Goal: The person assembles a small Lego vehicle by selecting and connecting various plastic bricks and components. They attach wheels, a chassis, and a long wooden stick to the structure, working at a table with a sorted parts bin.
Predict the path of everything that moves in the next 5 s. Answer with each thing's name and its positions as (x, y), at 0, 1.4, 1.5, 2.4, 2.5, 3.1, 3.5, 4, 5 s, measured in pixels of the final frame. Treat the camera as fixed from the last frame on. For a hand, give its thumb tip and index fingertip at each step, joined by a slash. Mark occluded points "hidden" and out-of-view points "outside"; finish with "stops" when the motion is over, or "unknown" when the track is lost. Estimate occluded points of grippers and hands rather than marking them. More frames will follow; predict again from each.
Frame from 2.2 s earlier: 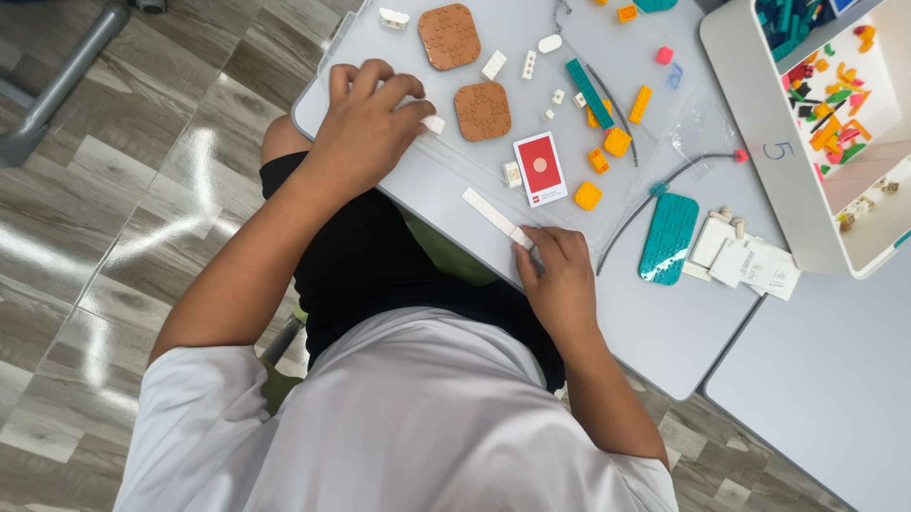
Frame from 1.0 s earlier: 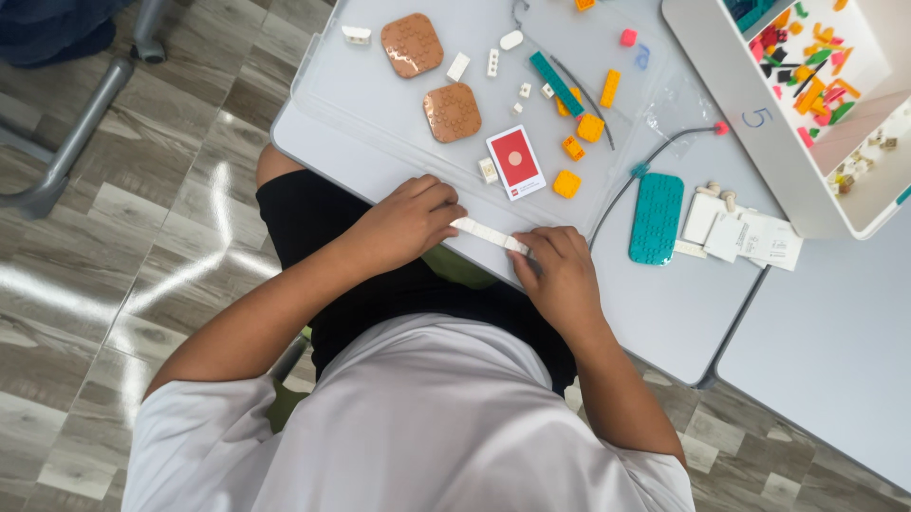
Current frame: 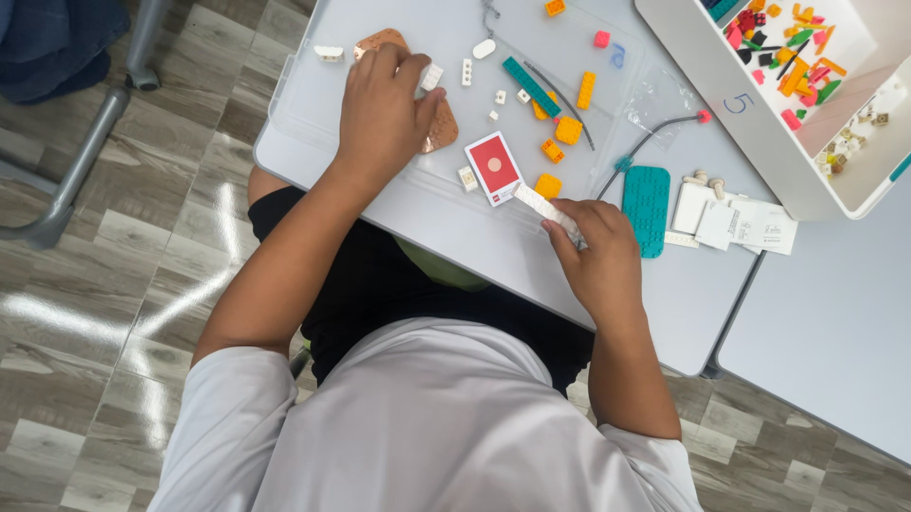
long white Lego strip: (548, 212) (472, 231) (448, 231) (466, 197) (455, 176) (273, 30) (259, 24) (280, 32) outside
white rectangular Lego brick: (430, 77) (466, 227) (468, 236) hidden hidden hidden hidden hidden hidden
left hand: (443, 95)/(428, 64) (452, 244)/(463, 214) (455, 249)/(468, 222) (402, 203)/(407, 186) (389, 192)/(396, 173) (267, 93)/(259, 55) (255, 84)/(250, 48) (284, 106)/(279, 70) (444, 146)/(458, 87)
right hand: (546, 228)/(555, 205) (462, 253)/(469, 216) (468, 255)/(475, 221) (596, 248)/(616, 227) (601, 220)/(619, 199) outside outside outside (497, 156)/(494, 124)

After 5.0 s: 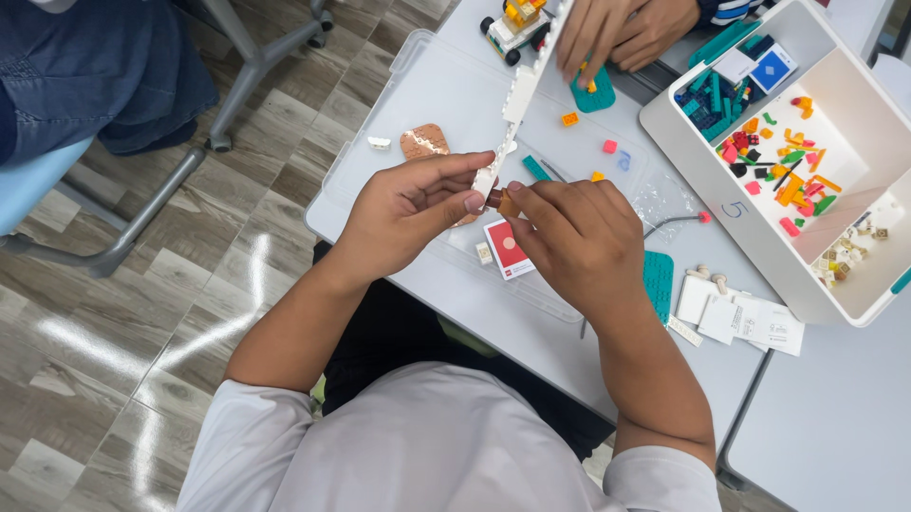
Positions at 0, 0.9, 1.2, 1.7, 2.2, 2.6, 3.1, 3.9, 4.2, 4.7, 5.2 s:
long white Lego strip: (521, 92) (510, 96) (521, 104) (493, 106) (494, 111) (501, 110) (502, 112) (573, 32) hidden hidden hidden
brown and white Lego stick: (503, 202) (492, 202) (501, 200) (510, 189) (510, 197) (521, 201) (518, 205) (565, 108) outside outside outside
left hand: (472, 203)/(489, 158) (477, 194)/(489, 156) (482, 190)/(493, 160) (479, 182)/(484, 151) (475, 189)/(482, 158) (479, 196)/(486, 160) (479, 204)/(486, 167) (513, 113)/(516, 57) (502, 35)/(501, 17) (526, 15)/outside (518, 0)/outside
right hand: (517, 216)/(516, 188) (506, 211)/(506, 182) (499, 211)/(507, 177) (546, 208)/(543, 183) (531, 220)/(550, 176) (550, 223)/(552, 191) (540, 225)/(540, 188) (554, 131)/(564, 106) (583, 3)/outside outside outside

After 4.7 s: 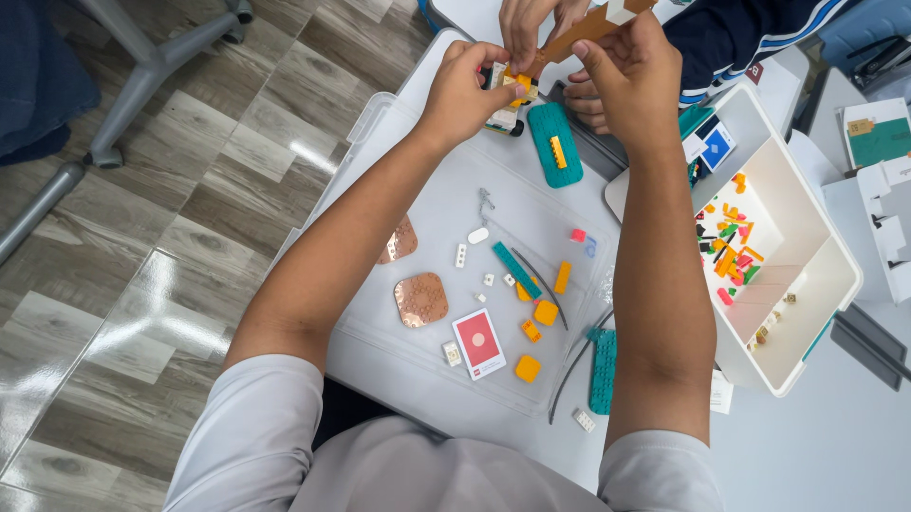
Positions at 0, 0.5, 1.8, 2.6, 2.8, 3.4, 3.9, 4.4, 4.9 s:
brown and white Lego stick: (584, 31) (565, 38) (582, 24) (584, 30) (589, 31) (577, 85) stops
white and yellow Lego vehicle: (508, 100) (510, 99) (513, 109) (511, 112) (514, 114) (519, 122) stops
left hand: (523, 92)/(509, 57) (519, 84)/(507, 57) (536, 80)/(536, 54) (531, 95)/(527, 77) (533, 100)/(528, 76) (334, 196)/(328, 170) (135, 257)/(161, 256) (243, 288)/(253, 287) (323, 328)/(315, 297)
right hand: (579, 44)/(595, 20) (568, 42)/(584, 19) (559, 52)/(575, 23) (553, 63)/(567, 49) (549, 77)/(568, 45) (626, 345)/(630, 314) (576, 379)/(580, 352) (490, 356)/(488, 330) (497, 388)/(497, 364)

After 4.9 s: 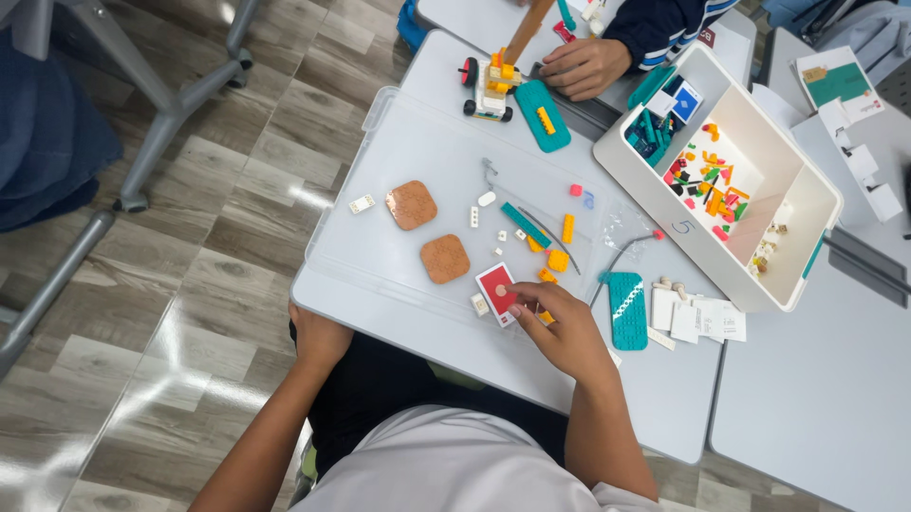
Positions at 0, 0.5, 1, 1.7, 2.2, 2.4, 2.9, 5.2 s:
left hand: (351, 303)/(341, 275) (367, 285)/(351, 252) (366, 285)/(350, 250) (356, 264)/(341, 231) (339, 255)/(329, 230) (250, 240)/(262, 233) (443, 46)/(436, 28) unknown
right hand: (514, 309)/(511, 288) (594, 347)/(592, 330) (607, 347)/(605, 329) (610, 338)/(611, 321) (617, 339)/(618, 323) (643, 339)/(646, 324) (669, 339)/(676, 325) (701, 333)/(734, 294)

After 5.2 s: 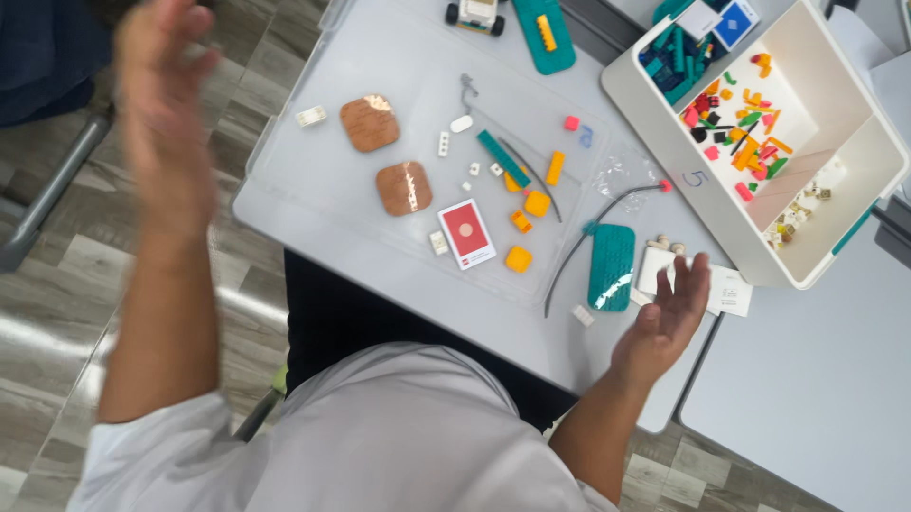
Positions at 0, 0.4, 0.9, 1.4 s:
right hand: (645, 302)/(698, 262) (507, 329)/(537, 206) (678, 137)/(686, 95) (691, 144)/(678, 144)

